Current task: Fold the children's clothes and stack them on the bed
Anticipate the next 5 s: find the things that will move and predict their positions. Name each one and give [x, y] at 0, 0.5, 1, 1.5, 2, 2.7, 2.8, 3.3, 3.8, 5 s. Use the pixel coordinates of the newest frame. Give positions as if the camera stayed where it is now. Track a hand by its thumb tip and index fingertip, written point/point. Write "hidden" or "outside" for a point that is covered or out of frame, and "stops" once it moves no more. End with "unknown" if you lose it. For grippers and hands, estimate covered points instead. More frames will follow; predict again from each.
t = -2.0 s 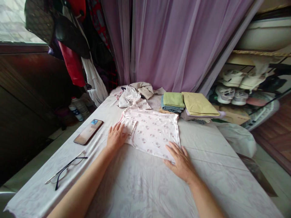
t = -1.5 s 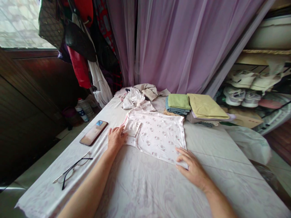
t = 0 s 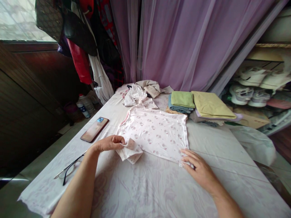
pale pink patterned children's shirt: [154, 133] [155, 126] stops
left hand: [125, 148]/[123, 147] [133, 109]/[132, 110] [128, 123]/[124, 116] [126, 121]/[126, 116] [152, 141]/[153, 132] [148, 140]/[148, 131] [145, 140]/[145, 131] [123, 130]/[122, 125] [121, 128]/[120, 129] [120, 118]/[123, 122]
right hand: [183, 162]/[183, 164] [183, 135]/[181, 132] [184, 137]/[187, 131] [186, 136]/[186, 130] [180, 137]/[180, 131] [171, 144]/[172, 136] [172, 144]/[172, 136] [176, 142]/[174, 142] [184, 142]/[188, 142] [184, 136]/[188, 134]

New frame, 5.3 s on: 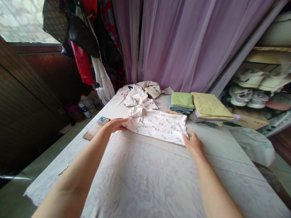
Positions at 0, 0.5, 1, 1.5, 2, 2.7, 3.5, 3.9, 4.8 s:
left hand: [130, 119]/[130, 121] [127, 122]/[123, 121] [124, 123]/[122, 120] [149, 138]/[151, 131] [149, 139]/[149, 130] [147, 140]/[148, 131] [146, 144]/[146, 134] [146, 143]/[147, 135] [171, 153]/[172, 143]
right hand: [183, 134]/[188, 133] [184, 136]/[189, 133] [186, 137]/[189, 133] [162, 141]/[162, 133] [172, 142]/[175, 134] [185, 145]/[183, 139] [180, 150]/[179, 141] [148, 143]/[149, 135] [181, 151]/[177, 145]

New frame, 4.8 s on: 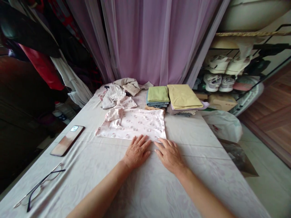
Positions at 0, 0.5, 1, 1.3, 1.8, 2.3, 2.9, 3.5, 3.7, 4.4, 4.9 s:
left hand: [148, 152]/[150, 141] [148, 151]/[149, 140] [148, 150]/[148, 139] [149, 150]/[149, 139] [146, 149]/[143, 136] [118, 140]/[116, 130] stops
right hand: [157, 148]/[154, 142] [165, 135]/[165, 136] [162, 134]/[165, 131] [164, 134]/[168, 129] [150, 145]/[147, 136] [149, 149]/[145, 138] [136, 143]/[134, 137] [128, 141]/[128, 133] [146, 139]/[146, 132] [163, 130]/[161, 131] [163, 129]/[164, 133]

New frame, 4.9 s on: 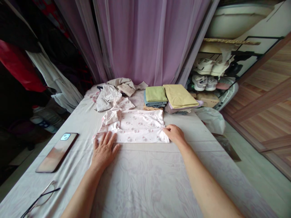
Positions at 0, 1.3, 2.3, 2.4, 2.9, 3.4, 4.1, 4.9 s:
left hand: [118, 144]/[116, 134] [118, 144]/[115, 134] [118, 144]/[115, 134] [118, 143]/[115, 134] [118, 144]/[115, 134] [119, 143]/[117, 133] [167, 152]/[166, 139] [167, 152]/[166, 140]
right hand: [164, 128]/[165, 132] [163, 134]/[164, 128] [163, 133]/[163, 128] [163, 132]/[163, 128] [163, 132]/[164, 127] [166, 130]/[164, 126] [164, 130]/[161, 129] [161, 116]/[161, 112]

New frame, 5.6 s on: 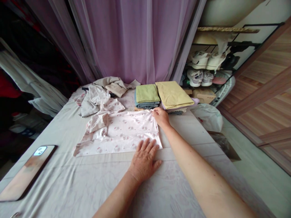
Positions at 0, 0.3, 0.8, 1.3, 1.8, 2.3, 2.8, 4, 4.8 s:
left hand: [162, 162]/[160, 146] [162, 162]/[159, 146] [162, 162]/[159, 146] [155, 156]/[150, 141] [110, 152]/[108, 140] [105, 153]/[101, 142] [102, 153]/[99, 143] [102, 152]/[100, 142] [113, 147]/[111, 139]
right hand: [153, 111]/[151, 110] [150, 117]/[149, 113] [151, 125]/[148, 124] [152, 136]/[148, 134] [151, 140]/[148, 136] [155, 142]/[151, 140] [113, 129]/[112, 128] [123, 109]/[127, 111] [123, 108]/[126, 109]

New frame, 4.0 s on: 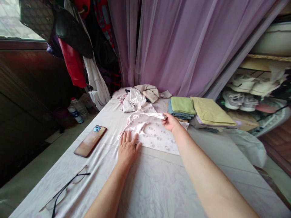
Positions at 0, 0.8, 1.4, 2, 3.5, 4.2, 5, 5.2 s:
left hand: [140, 142]/[137, 134] [148, 142]/[146, 135] [125, 136]/[124, 128] [121, 138]/[123, 136] [122, 139]/[123, 138] [121, 139]/[122, 139] [126, 138]/[128, 137] [125, 137]/[128, 137]
right hand: [161, 113]/[164, 114] [166, 111]/[168, 112] [172, 117]/[174, 118] [181, 136]/[179, 135] [145, 125]/[147, 131] [145, 125]/[145, 128] [141, 139]/[138, 135] [141, 139]/[138, 135]

